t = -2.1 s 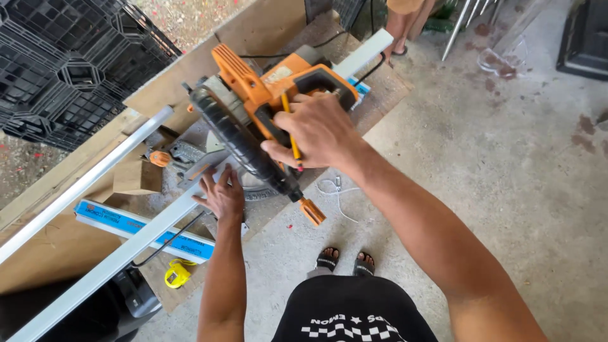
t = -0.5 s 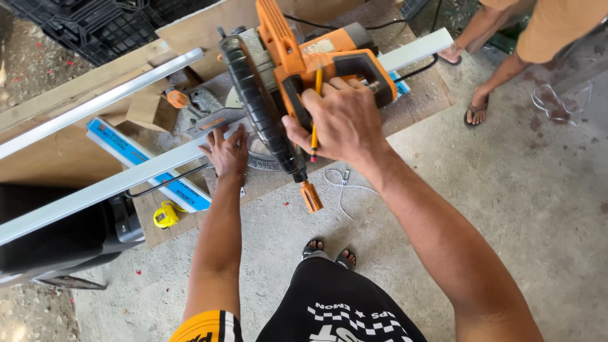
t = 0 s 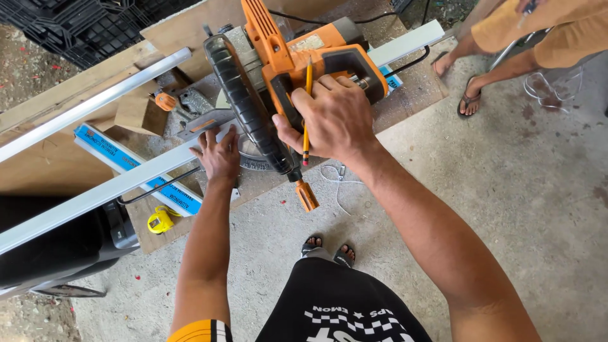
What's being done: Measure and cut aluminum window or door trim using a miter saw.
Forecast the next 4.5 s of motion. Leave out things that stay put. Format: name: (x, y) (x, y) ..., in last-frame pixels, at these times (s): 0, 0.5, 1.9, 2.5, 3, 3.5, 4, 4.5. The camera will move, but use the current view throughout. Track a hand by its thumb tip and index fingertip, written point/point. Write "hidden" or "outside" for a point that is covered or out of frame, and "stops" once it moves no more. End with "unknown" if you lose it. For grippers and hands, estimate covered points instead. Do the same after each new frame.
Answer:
orange miter saw head: (275, 76) (275, 79) (278, 73) (262, 75) (262, 80) (262, 80) (256, 65) hidden
yellow pencil: (307, 112) (304, 110) (304, 107) (302, 112) (304, 118) (306, 129) (296, 98) hidden
long white aluminum trim: (176, 159) (167, 162) (172, 160) (157, 163) (159, 163) (156, 158) (155, 163) (161, 169)
left hand: (237, 138)/(234, 128) (232, 141)/(231, 137) (237, 136)/(236, 132) (238, 138)/(230, 127) (242, 138)/(234, 125) (234, 143)/(220, 128) (235, 141)/(222, 124) (230, 142)/(224, 129)
right hand: (274, 120)/(308, 110) (276, 117)/(311, 113) (279, 106)/(308, 106) (280, 112)/(311, 111) (281, 119)/(315, 117) (284, 135)/(314, 132) (269, 105)/(297, 92) unknown

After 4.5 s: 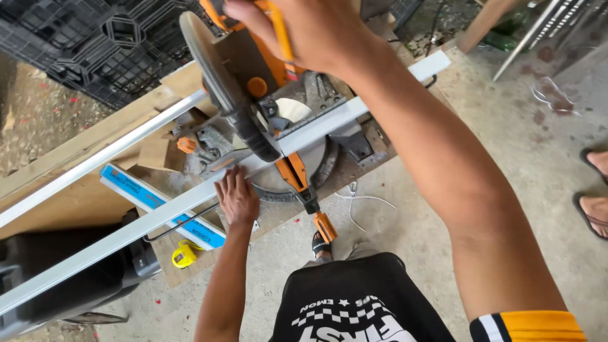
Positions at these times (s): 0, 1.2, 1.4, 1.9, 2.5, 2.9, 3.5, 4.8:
yellow pencil: hidden (488, 149) (446, 118) (354, 178) (224, 263) (263, 193) hidden (129, 232)
yellow tape measure: (183, 256) (183, 256) (183, 256) (184, 256) (167, 275) (108, 254) (36, 274) (21, 288)
long white aluminum trim: (181, 206) (122, 240) (126, 247) stops
short white aluminum trim piece: (361, 105) (456, 118) (419, 100) (398, 135) stops
left hand: (247, 182)/(241, 170) (240, 203)/(219, 193) (217, 257)/(199, 251) (190, 270)/(186, 247) (177, 280)/(177, 266) (114, 251)/(121, 251) (60, 268)/(57, 266) (42, 279)/(31, 284)

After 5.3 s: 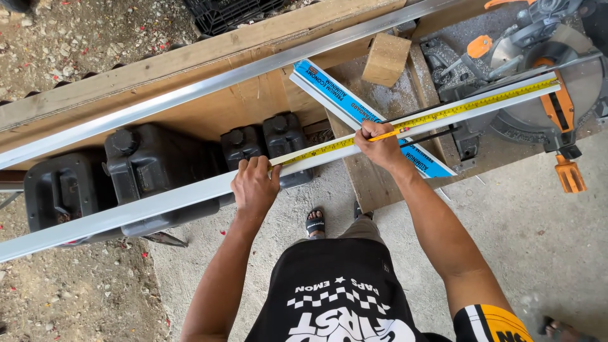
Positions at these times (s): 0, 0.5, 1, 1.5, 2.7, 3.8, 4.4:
yellow pencil: (388, 135) (439, 202) (375, 228) (445, 176) outside hidden outside
yellow tape measure: (267, 171) (279, 198) (301, 210) (357, 191) (382, 193) stops
long white aluminum trim: (285, 166) (285, 166) (285, 166) (349, 142) (395, 131) (388, 126) (391, 119)
left hand: (279, 167)/(267, 171) (289, 196)/(285, 193) (314, 205)/(310, 192) (399, 205)/(401, 194) (442, 145)/(418, 124) (515, 112)/(537, 92) (528, 109)/(533, 98)
right hand: (356, 131)/(371, 139) (414, 182)/(396, 183) (363, 212)/(351, 226) (435, 162)/(448, 142) outside unknown

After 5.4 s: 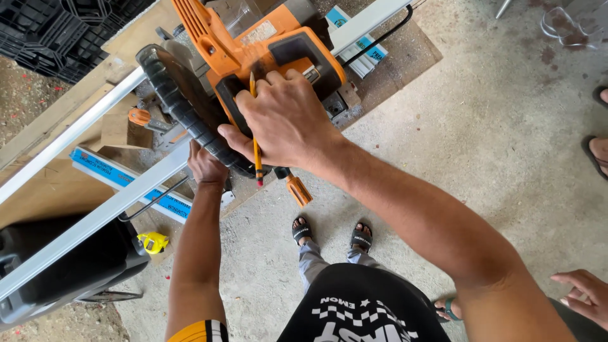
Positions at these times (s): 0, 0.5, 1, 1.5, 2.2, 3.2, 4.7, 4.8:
orange miter saw head: (228, 81) (222, 68) (226, 83) (230, 85) (240, 82) (156, 17) (218, 12) (218, 12)
yellow pencil: (256, 130) (243, 115) (258, 128) (260, 130) (261, 137) outside (285, 130) (278, 134)
long white aluminum trim: (166, 168) (172, 167) (173, 166) (176, 163) (155, 173) (159, 176) (175, 168) (181, 164)
left hand: (225, 143)/(219, 135) (217, 144)/(219, 141) (217, 143)/(218, 135) (221, 142)/(222, 137) (213, 137)/(210, 132) (217, 138)/(214, 129) (204, 148)/(205, 126) (204, 146)/(206, 123)
right hand: (224, 132)/(264, 118) (212, 111)/(253, 106) (227, 123)/(264, 113) (229, 125)/(265, 115) (237, 133)/(272, 128) outside (276, 108)/(278, 89) (269, 115)/(272, 96)

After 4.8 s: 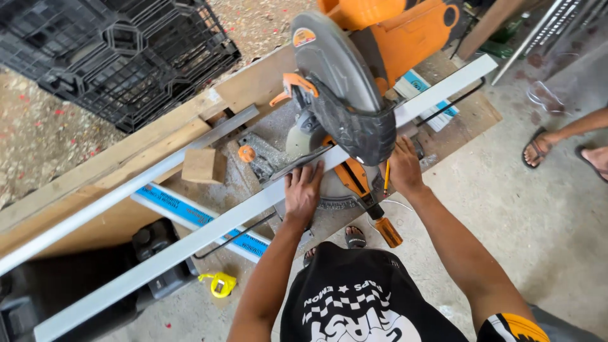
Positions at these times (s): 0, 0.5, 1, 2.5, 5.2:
orange miter saw head: (366, 66) (366, 66) (366, 66) (366, 66) (371, 89)
yellow pencil: (387, 174) (361, 185) (299, 249) (447, 147) hidden
yellow tape measure: (222, 285) (222, 285) (245, 278) (296, 177) (232, 274)
long white aluminum trim: (266, 198) (282, 187) (289, 183) (289, 183) (272, 193)
left hand: (311, 182)/(320, 160) (255, 275)/(246, 264) (236, 273)/(248, 261) (305, 169)/(301, 174) (293, 208)/(292, 194)
right hand: (379, 156)/(382, 139) (351, 166)/(354, 152) (279, 258)/(278, 262) (414, 129)/(412, 132) (478, 78)/(478, 66)

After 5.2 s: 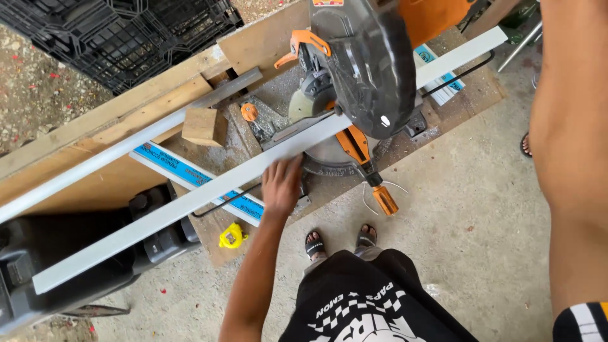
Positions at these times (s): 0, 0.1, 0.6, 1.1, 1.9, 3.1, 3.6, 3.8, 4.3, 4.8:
orange miter saw head: (385, 48) (386, 49) (409, 72) (406, 77) (398, 85) (392, 91) (400, 69) (417, 25) outside outside
yellow pencil: hidden hidden (461, 107) (461, 114) (450, 126) (437, 141) (456, 118) (490, 18) (484, 49) (533, 91)
long white aluminum trim: (275, 157) (276, 159) (288, 158) (291, 158) (291, 159) (467, 53) (267, 167) (258, 178) (230, 190) (240, 183)
short white aluminum trim piece: hidden hidden hidden hidden hidden hidden hidden outside (457, 66) (495, 87)
left hand: (296, 172)/(296, 157) (307, 156)/(310, 140) (312, 151)/(319, 137) (326, 147)/(318, 138) (320, 147)/(321, 141) (323, 151)/(321, 144) (311, 150)/(308, 151) (310, 151)/(317, 143) (317, 158)/(316, 141) (333, 163)/(321, 144)
right hand: (499, 27)/(499, 18) (452, 41)/(463, 28) (441, 104)/(460, 100) (446, 118)/(465, 113) (435, 126)/(453, 125) (427, 149)/(438, 137) (445, 109)/(455, 97) outside (478, 38)/(476, 27) (522, 94)/(516, 70)

